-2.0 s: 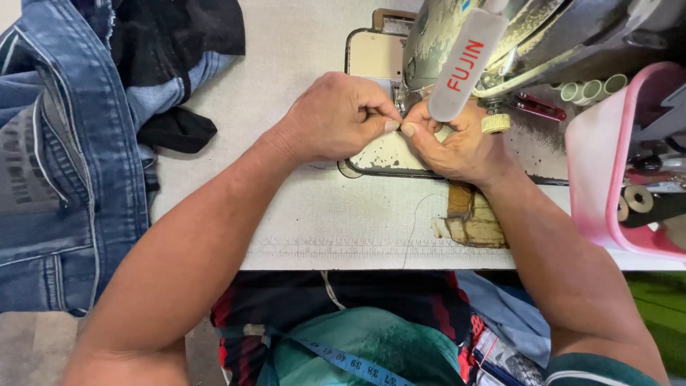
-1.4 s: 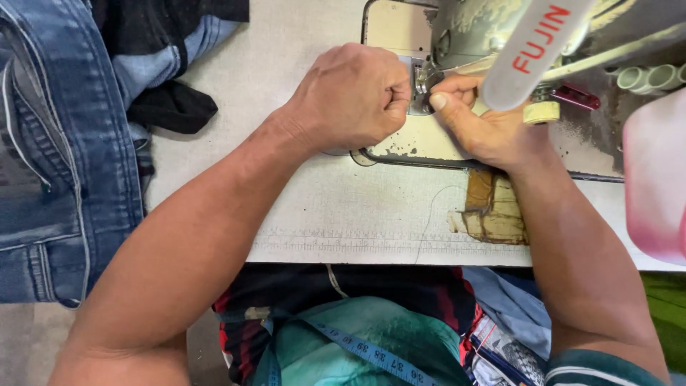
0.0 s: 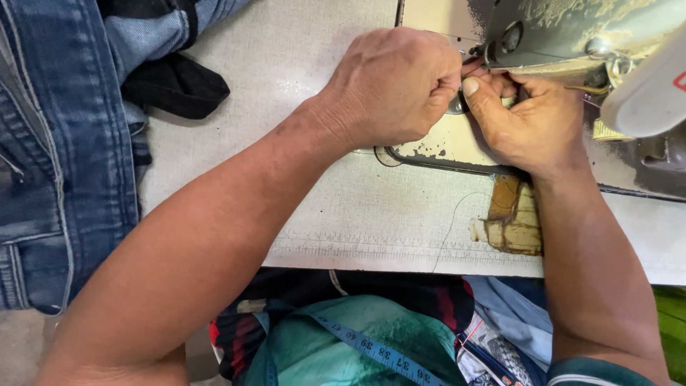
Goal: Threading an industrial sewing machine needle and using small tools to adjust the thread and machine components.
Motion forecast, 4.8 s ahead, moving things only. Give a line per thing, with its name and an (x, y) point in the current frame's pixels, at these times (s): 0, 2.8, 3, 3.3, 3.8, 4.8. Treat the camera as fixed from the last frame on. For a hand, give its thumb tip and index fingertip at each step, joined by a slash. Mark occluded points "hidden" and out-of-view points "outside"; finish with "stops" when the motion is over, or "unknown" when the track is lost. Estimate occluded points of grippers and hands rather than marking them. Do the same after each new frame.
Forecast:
left hand: (429, 80)/(435, 102) (442, 71)/(441, 94) (443, 73)/(442, 92) (435, 76)/(440, 98) stops
right hand: (473, 81)/(486, 103) (499, 72)/(480, 63) (467, 85)/(449, 85) (469, 85)/(465, 90) (468, 85)/(469, 95) (470, 84)/(479, 107)

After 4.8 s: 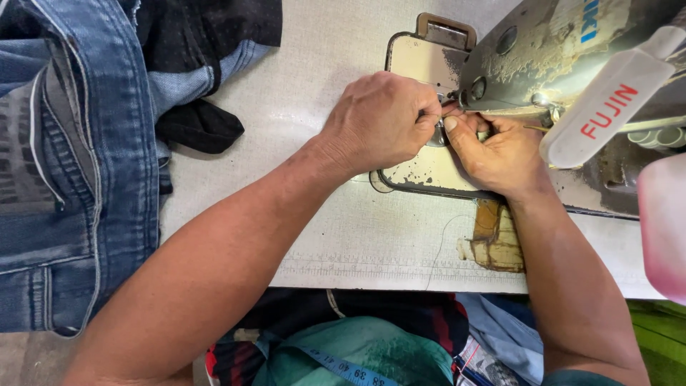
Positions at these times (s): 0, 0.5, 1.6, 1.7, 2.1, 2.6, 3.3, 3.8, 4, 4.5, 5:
left hand: (420, 111)/(422, 134) (420, 113)/(425, 135) (421, 115)/(419, 135) (423, 116)/(419, 136) (418, 116)/(420, 135) (417, 119)/(416, 136) (426, 121)/(415, 137) (424, 123)/(423, 132) (413, 122)/(423, 138) (420, 118)/(412, 131) (435, 116)/(423, 130)
right hand: (451, 120)/(460, 139) (452, 118)/(465, 141) (447, 121)/(455, 137) (448, 122)/(456, 139) (441, 128)/(428, 126) (440, 128)/(427, 129) (449, 122)/(453, 136) (452, 119)/(464, 134) (455, 115)/(475, 140) (434, 129)/(444, 135) (438, 119)/(446, 123)

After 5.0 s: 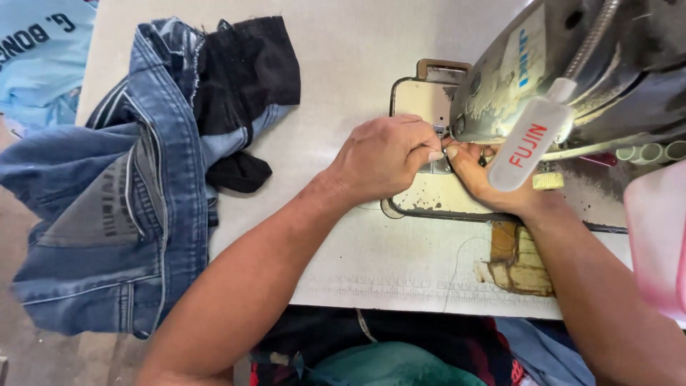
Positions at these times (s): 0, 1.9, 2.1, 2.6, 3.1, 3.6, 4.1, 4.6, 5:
thin dark sewing thread: (443, 151) (447, 162) (449, 168) (445, 168) (442, 166) (433, 141) stops
left hand: (435, 148)/(426, 161) (441, 153)/(448, 156) (444, 160)/(453, 160) (437, 150)/(454, 159) (438, 157)/(449, 163) (406, 141)/(408, 162) stops
right hand: (451, 147)/(460, 150) (450, 159)/(453, 166) (441, 178)/(440, 166) (444, 183)/(442, 167) (444, 171)/(443, 165) (461, 145)/(466, 140) (461, 147)/(463, 148) (461, 146)/(472, 159) (462, 145)/(480, 161)

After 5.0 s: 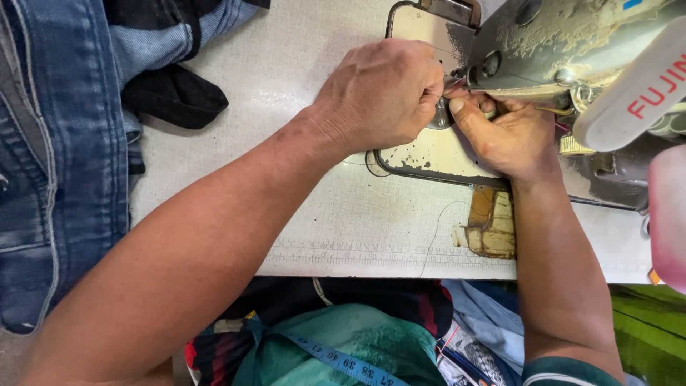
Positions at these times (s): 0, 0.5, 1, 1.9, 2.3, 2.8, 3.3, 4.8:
right hand: (458, 99)/(475, 119) (458, 102)/(473, 121) (458, 100)/(477, 120) (457, 99)/(479, 119) (458, 99)/(478, 116) (455, 98)/(460, 111) (494, 87)/(489, 87) (454, 101)/(475, 122)

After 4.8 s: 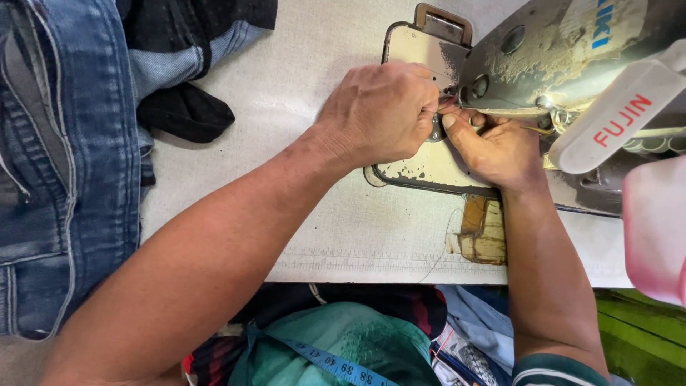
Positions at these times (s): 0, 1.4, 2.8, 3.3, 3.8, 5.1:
large metal scissors: hidden hidden hidden hidden outside (497, 332)
thin dark sewing thread: (438, 109) (433, 105) (433, 119) (438, 157) (433, 155) (442, 206)
left hand: (412, 105)/(413, 126) (412, 104)/(414, 123) (415, 109)/(417, 127) (423, 143)/(417, 159) (431, 144)/(431, 152) (432, 205)/(434, 209)
right hand: (448, 114)/(467, 133) (473, 116)/(465, 113) (514, 117)/(494, 110) (608, 209)/(631, 192) (639, 230)/(642, 240) (495, 362)/(451, 349)

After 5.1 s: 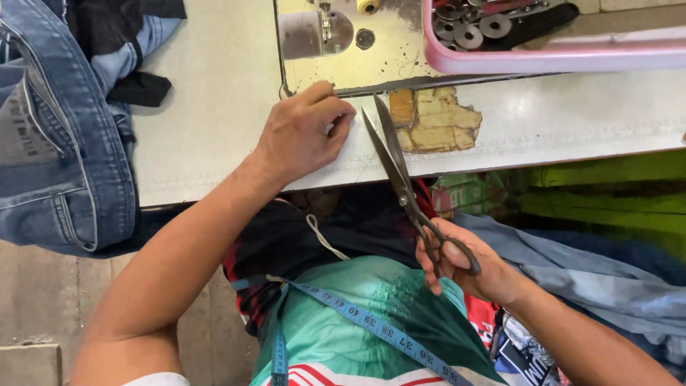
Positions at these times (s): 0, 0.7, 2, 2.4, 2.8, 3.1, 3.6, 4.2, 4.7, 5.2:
large metal scissors: (407, 200) (506, 209) hidden hidden hidden hidden hidden hidden hidden (513, 36)
thin dark sewing thread: (356, 112) (321, 84) (323, 25) (323, 20) (329, 22) (330, 27) (330, 25) (330, 24) (332, 24) (334, 29)
left hand: (345, 113)/(348, 116) (311, 79)/(318, 86) (304, 40)/(296, 52) (305, 35)/(299, 51) (313, 36)/(302, 52) (310, 30)/(309, 51) (309, 32)/(310, 54) (310, 33)/(310, 53) (312, 34)/(311, 53) (319, 33)/(310, 49)
right hand: (448, 247)/(418, 251) (514, 271)/(500, 256) (650, 147)/(660, 143) (398, 76)/(392, 62) (365, 29)/(380, 37) (354, 32)/(353, 31) (355, 32)/(354, 35) (362, 34)/(359, 36) (363, 34)/(358, 39) (364, 29)/(357, 36)

